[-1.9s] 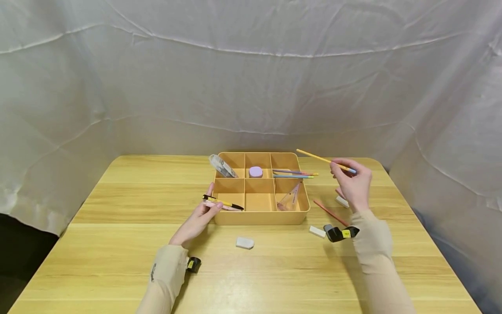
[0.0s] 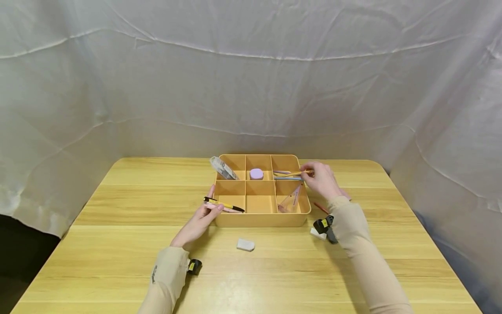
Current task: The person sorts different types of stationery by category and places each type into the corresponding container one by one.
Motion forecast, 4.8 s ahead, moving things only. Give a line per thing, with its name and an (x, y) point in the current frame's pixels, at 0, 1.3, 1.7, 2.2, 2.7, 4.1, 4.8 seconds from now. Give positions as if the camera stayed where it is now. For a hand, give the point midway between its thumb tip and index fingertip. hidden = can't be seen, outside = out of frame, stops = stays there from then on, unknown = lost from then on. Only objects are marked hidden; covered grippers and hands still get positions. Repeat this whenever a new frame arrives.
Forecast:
red pencil with yellow end: (322, 208) (322, 208) (322, 208) (322, 208) (343, 221) (341, 212) (347, 201)
left hand: (227, 208) (222, 197) stops
right hand: (303, 171) (334, 189) (339, 205) (345, 221) (347, 227) (346, 221) (347, 209)

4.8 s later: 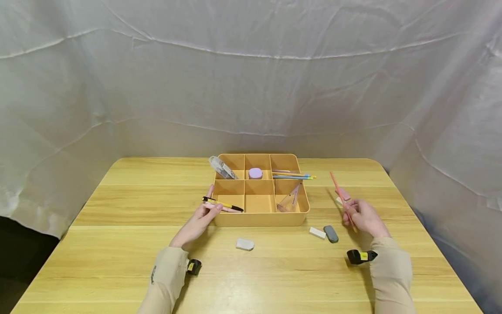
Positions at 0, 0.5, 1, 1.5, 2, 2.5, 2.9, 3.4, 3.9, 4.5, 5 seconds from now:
red pencil with yellow end: (344, 201) (345, 191) (349, 182) (348, 180) (347, 178) (337, 177) (330, 176) (321, 170) (310, 174) (300, 174) (293, 176)
right hand: (346, 208) (352, 197) (358, 189) (357, 186) (354, 183) (343, 180) (336, 176) (330, 172) (320, 174) (310, 174) (313, 180)

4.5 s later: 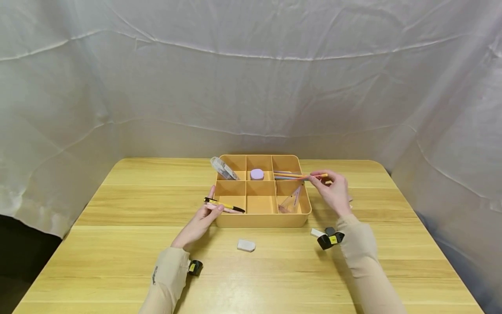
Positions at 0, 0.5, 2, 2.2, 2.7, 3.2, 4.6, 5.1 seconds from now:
rounded off-white eraser: (246, 245) (246, 245) (246, 245) (246, 245) hidden hidden hidden (257, 233)
left hand: (227, 208) (227, 208) (240, 208) (251, 237) (253, 257) (251, 259) (252, 249) (261, 235)
right hand: (311, 176) (314, 181) (309, 195) stops

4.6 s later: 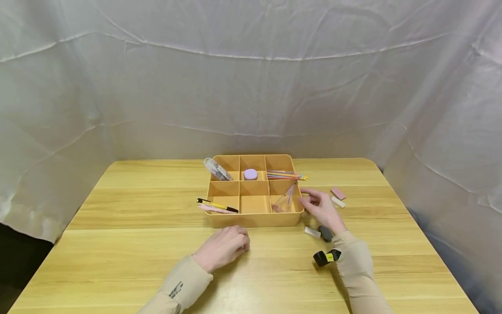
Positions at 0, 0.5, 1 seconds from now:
rounded off-white eraser: hidden (250, 233) (257, 198)
left hand: (246, 249) (254, 235) (265, 201)

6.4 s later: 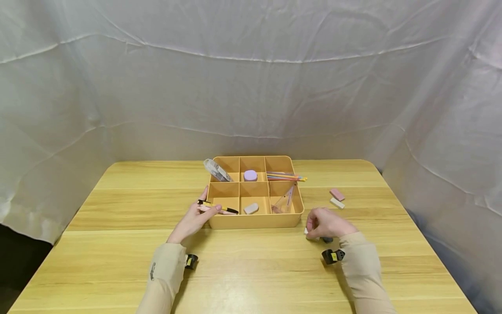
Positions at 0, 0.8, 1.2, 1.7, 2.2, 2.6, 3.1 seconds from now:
rectangular white eraser: (308, 232) (307, 233) (307, 233) (310, 233) (307, 228) (301, 218) (282, 205)
left hand: (216, 196) (216, 196) (217, 198) (220, 204) (223, 209) stops
right hand: (310, 234) (309, 234) (308, 234) (308, 232) (309, 229) (302, 220) (284, 206)

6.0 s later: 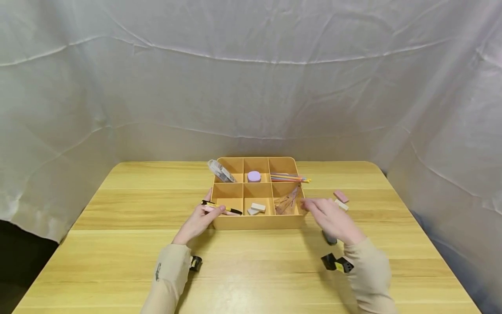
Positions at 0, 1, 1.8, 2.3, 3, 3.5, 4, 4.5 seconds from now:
right hand: (304, 202) (331, 223) (329, 226) (327, 227) (325, 230) stops

